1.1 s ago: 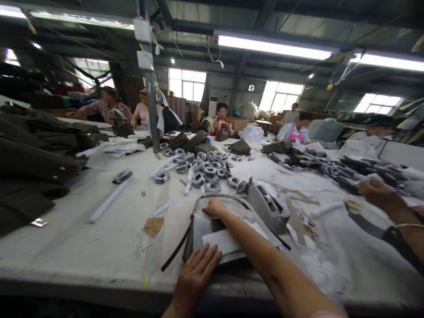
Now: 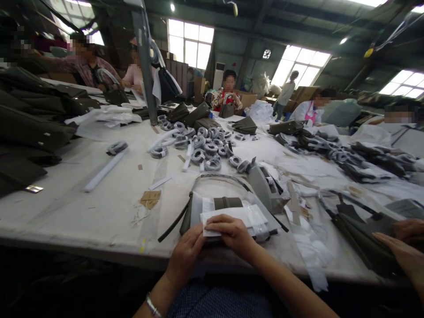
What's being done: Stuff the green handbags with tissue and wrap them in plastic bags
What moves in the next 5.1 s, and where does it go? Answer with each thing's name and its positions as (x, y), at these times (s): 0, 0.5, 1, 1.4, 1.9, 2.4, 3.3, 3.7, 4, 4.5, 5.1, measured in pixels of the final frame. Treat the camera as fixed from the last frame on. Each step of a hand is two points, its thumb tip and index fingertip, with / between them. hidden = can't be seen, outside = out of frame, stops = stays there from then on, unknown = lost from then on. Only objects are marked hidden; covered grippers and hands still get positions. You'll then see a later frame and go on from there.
white wrapping strip: (202, 271) (202, 271) (202, 271) (202, 271) (202, 271) (202, 271) (202, 271) (202, 271) (202, 271) (200, 278) (220, 285)
left hand: (208, 246)/(209, 231) (202, 240)/(211, 228) (202, 243)/(214, 232) (202, 243)/(214, 233) (204, 243)/(214, 233) (205, 244)/(214, 230) (203, 247)/(216, 227) (211, 245)/(217, 229) (210, 242)/(217, 228) stops
right hand: (218, 230)/(205, 230) (213, 253)/(204, 251) (210, 203)/(211, 203) (203, 204)/(201, 206) (222, 254)/(214, 239) (223, 248)/(213, 241) (223, 248)/(218, 247) (223, 247)/(219, 247) (227, 266)/(216, 262) (208, 270)/(203, 271) (232, 292)/(220, 293)

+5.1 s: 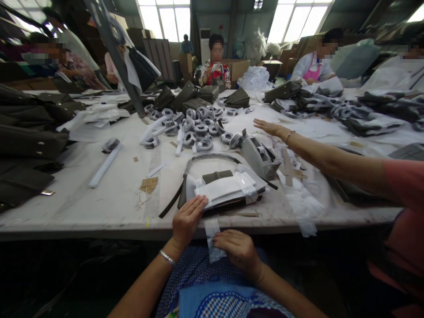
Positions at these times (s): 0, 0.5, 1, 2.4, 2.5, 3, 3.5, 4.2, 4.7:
white wrapping strip: (215, 241) (213, 227) (205, 205) stops
right hand: (223, 245)/(214, 247) (222, 218)/(210, 222) (203, 196)/(205, 195) unknown

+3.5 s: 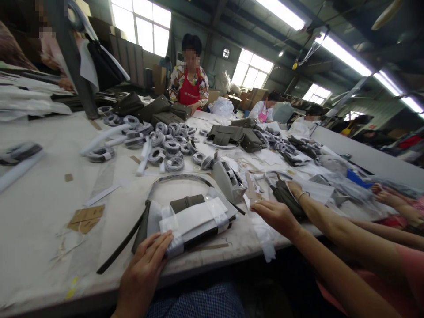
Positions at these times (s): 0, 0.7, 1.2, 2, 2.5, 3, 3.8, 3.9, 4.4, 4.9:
green handbag: (187, 223) (187, 223) (187, 223) (187, 223) (187, 223) (187, 223) (174, 211) (170, 213) (173, 207) (176, 199)
left hand: (163, 252)/(173, 234) (160, 250)/(172, 235) (163, 252)/(173, 237) (163, 253)/(173, 239) (163, 255)/(175, 241) (162, 258)/(175, 244) (102, 211)/(120, 196) (103, 212)/(127, 196) unknown
right hand: (254, 211)/(249, 210) (175, 226)/(175, 227) (172, 224)/(171, 225) (166, 206)/(165, 197) (163, 202)/(168, 207) (173, 206)/(170, 204) (219, 183)/(216, 174) (213, 184)/(210, 175) unknown

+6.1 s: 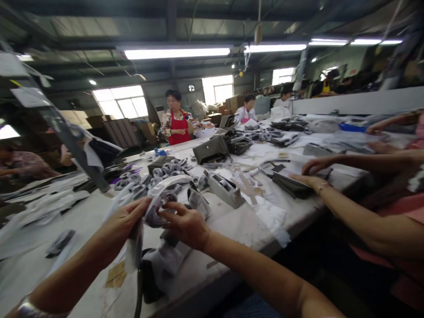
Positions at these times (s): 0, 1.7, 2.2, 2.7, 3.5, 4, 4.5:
green handbag: (171, 252) (176, 235) (175, 237) (174, 241) stops
coiled wrapped strap: (158, 210) (164, 206) (162, 207) (166, 210) (172, 213) (178, 205) (176, 208)
cardboard strip: hidden (250, 175) (247, 177) (184, 217) (183, 220) (174, 210) (172, 207)
left hand: (155, 199)/(161, 200) (155, 194)/(155, 190) (155, 194)/(155, 188) (159, 197)/(161, 189) (172, 209)/(169, 196) (171, 206)/(138, 188) (170, 206)/(170, 200)
right hand: (166, 226)/(158, 213) (251, 175)/(253, 176) (250, 177)/(249, 178) (193, 222)/(194, 225) (182, 201)/(177, 207) (173, 206)/(174, 207) (179, 216)/(175, 204)

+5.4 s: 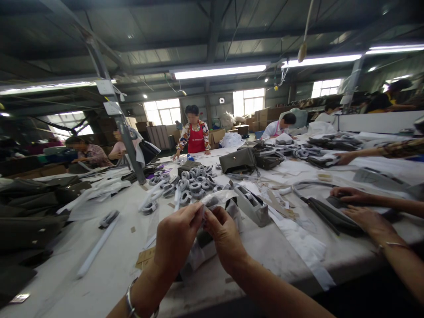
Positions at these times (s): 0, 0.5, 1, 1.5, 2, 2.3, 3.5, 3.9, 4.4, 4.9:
green handbag: (204, 240) (212, 237) (208, 231) (202, 221) (203, 221) (202, 224) (195, 238) (199, 239) (201, 239) (184, 245)
cardboard strip: (204, 214) (201, 210) (200, 213) (193, 209) (192, 209) (191, 208) (198, 220) (199, 217) (198, 217) hidden
left hand: (201, 212)/(202, 208) (203, 224)/(203, 202) (199, 222)/(197, 205) (192, 218)/(187, 204) (191, 217)/(185, 204) (192, 215)/(184, 204) (195, 230)/(198, 215) (196, 228)/(196, 214) (198, 227)/(195, 212) (170, 242)/(171, 226)
right hand: (207, 212)/(208, 219) (206, 215)/(203, 211) (214, 215)/(209, 219) unknown

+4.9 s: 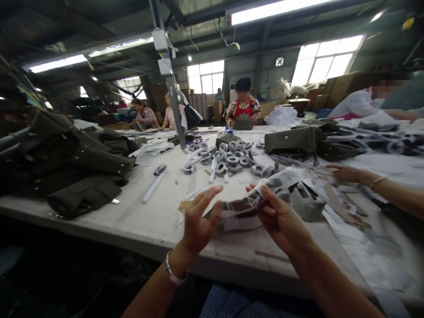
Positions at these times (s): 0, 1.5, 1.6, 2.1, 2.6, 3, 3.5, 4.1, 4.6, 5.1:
green handbag: (242, 212) (252, 221) (252, 221) (252, 221) (252, 221) (249, 216) (247, 211) (241, 217) (241, 212) (244, 217)
white string loop: (178, 221) (214, 173) (217, 173) (236, 175) (230, 213) (240, 199) (240, 197) (220, 191) (227, 191) (220, 188)
left hand: (217, 202)/(219, 189) (212, 162)/(211, 166) (214, 162)/(213, 166) (228, 163)/(227, 170) (233, 193)/(231, 195) (239, 205)/(248, 199) (236, 195)/(241, 189) (218, 185)/(221, 177) (219, 185)/(222, 178) (221, 190)/(223, 176)
right hand: (262, 187)/(253, 188) (215, 176)/(213, 172) (222, 175)/(218, 174) (244, 177)/(237, 181) (238, 226)/(238, 245) (245, 206)/(240, 218) (243, 210)/(239, 218) (242, 235)/(237, 226) (228, 223)/(233, 213) (247, 231)/(241, 224)

